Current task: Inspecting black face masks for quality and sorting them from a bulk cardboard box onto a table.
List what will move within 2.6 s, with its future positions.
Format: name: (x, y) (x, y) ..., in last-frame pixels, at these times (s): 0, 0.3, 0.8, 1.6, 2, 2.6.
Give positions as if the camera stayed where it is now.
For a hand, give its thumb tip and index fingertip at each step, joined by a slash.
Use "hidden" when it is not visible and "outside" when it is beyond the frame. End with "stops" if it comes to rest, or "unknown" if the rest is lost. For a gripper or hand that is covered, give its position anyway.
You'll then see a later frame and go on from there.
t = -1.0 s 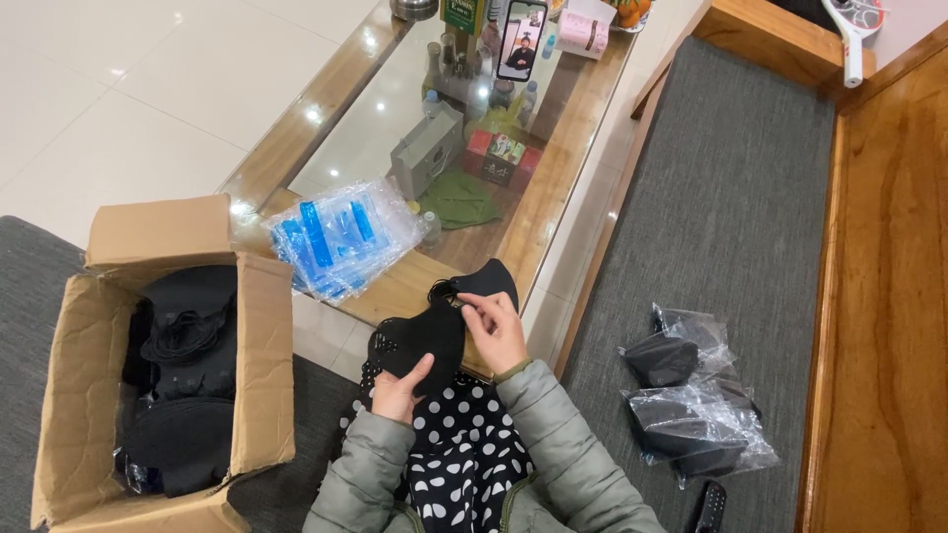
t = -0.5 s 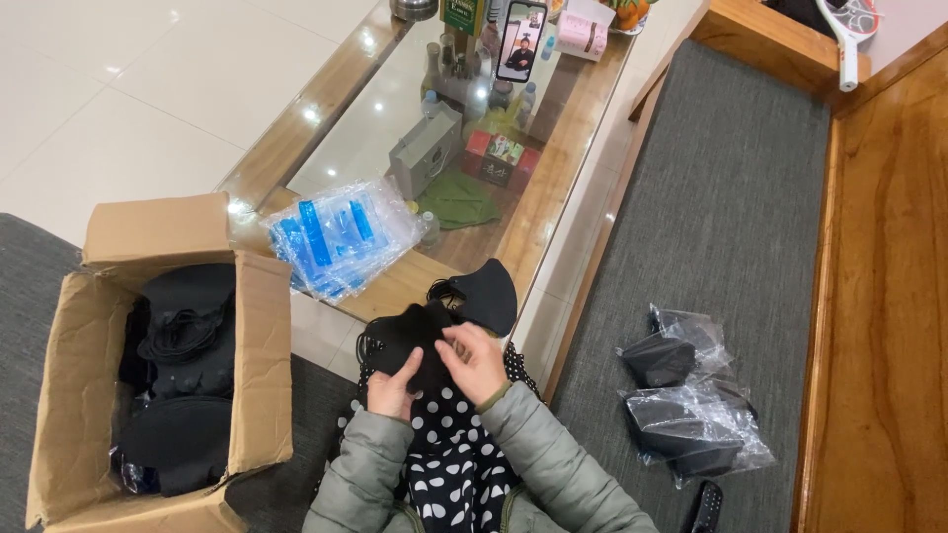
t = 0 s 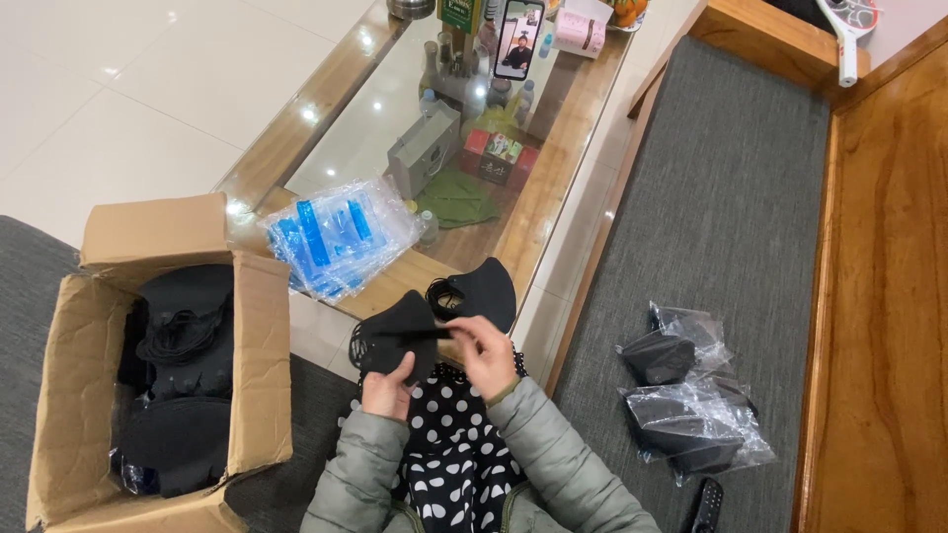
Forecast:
stack of black face masks: (394, 341) (374, 339) (387, 337) (408, 336) (418, 346) (400, 349)
single black face mask: (421, 335) (475, 287) stops
left hand: (416, 354)/(407, 346) (393, 349)/(380, 345) (408, 348)/(398, 343) (428, 351)/(422, 344) (443, 358)/(430, 348) (424, 360)/(418, 344)
right hand: (455, 328)/(444, 322) (495, 307)/(497, 302) (497, 309)/(507, 286) (495, 307)/(499, 283) (460, 309)/(450, 297) (438, 349)/(438, 342)

